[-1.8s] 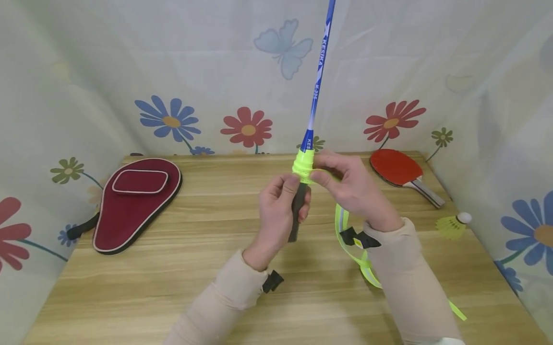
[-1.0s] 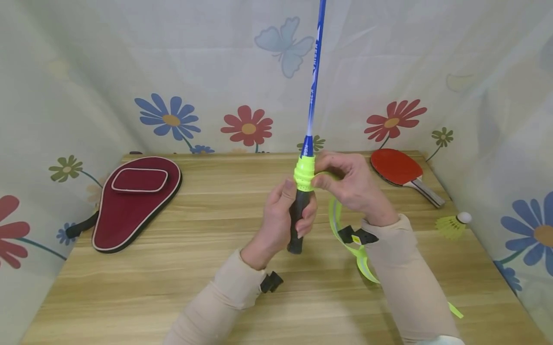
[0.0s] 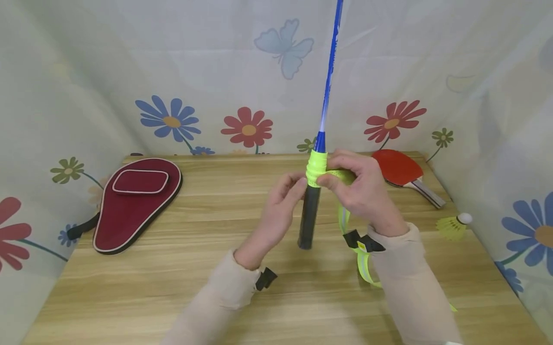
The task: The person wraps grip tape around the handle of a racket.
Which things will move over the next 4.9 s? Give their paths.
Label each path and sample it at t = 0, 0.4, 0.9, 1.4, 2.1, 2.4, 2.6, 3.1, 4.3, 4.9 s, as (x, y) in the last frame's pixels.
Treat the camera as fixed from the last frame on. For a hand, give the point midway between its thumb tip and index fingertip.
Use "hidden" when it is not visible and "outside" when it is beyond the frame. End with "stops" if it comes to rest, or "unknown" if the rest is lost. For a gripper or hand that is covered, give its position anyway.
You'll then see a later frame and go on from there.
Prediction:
blue badminton racket with black handle: (321, 141) (315, 137) (308, 133) (308, 130) (300, 132) (301, 132) (302, 134) (304, 136) (307, 129) (307, 131)
neon yellow grip tape: (320, 173) (313, 168) (309, 167) (307, 165) (303, 169) (303, 170) (304, 172) (305, 174) (304, 165) (306, 168)
right hand: (308, 178) (304, 172) stops

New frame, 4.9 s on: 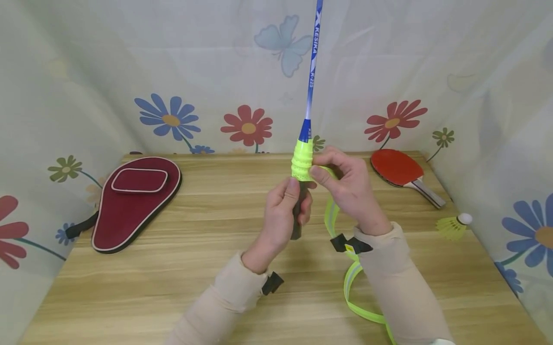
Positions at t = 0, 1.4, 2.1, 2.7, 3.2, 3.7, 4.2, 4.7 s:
left hand: (300, 182) (298, 178) (299, 182) (299, 189) (297, 189) (294, 190) (295, 194) (310, 185)

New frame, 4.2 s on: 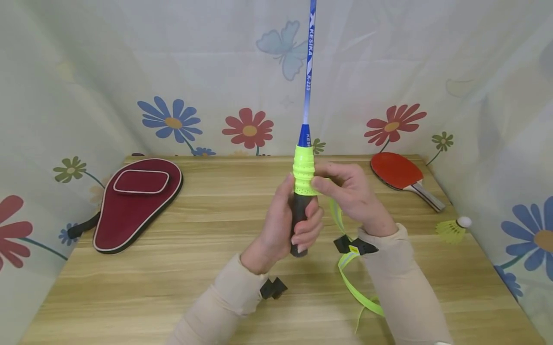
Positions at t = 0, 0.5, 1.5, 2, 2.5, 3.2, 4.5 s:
neon yellow grip tape: (306, 177) (308, 166) (302, 169) (301, 172) (302, 174) (306, 169) (302, 167)
left hand: (294, 195) (309, 187) (297, 184) (295, 186) (294, 188) (306, 188) (299, 182)

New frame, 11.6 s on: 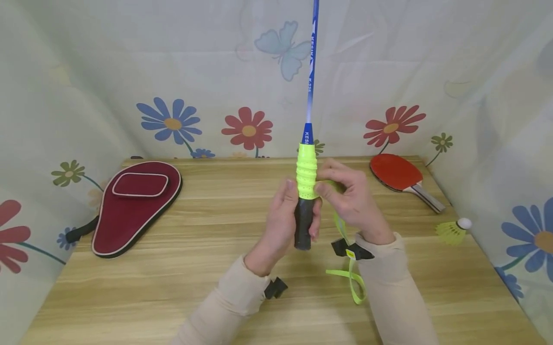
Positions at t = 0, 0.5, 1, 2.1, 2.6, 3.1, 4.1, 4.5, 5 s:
left hand: (296, 181) (305, 187) (308, 192) (306, 189) (304, 190) (303, 186) (293, 190) (293, 193) (298, 194)

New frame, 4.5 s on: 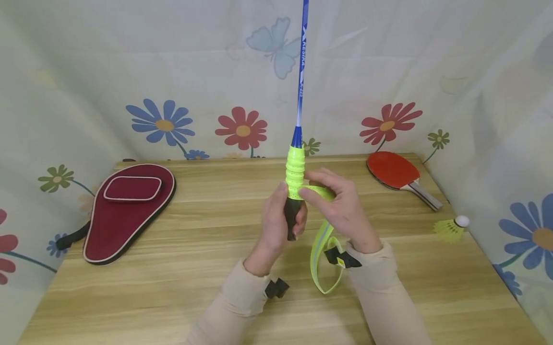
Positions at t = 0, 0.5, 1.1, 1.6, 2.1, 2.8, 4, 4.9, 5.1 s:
blue badminton racket with black handle: (297, 137) (300, 137) (304, 132) (302, 133) (300, 134) (306, 132) (299, 135) (308, 137) (308, 139)
left hand: (286, 194) (292, 194) (300, 190) (297, 189) (293, 190) (301, 189) (290, 186) (293, 191) (296, 193)

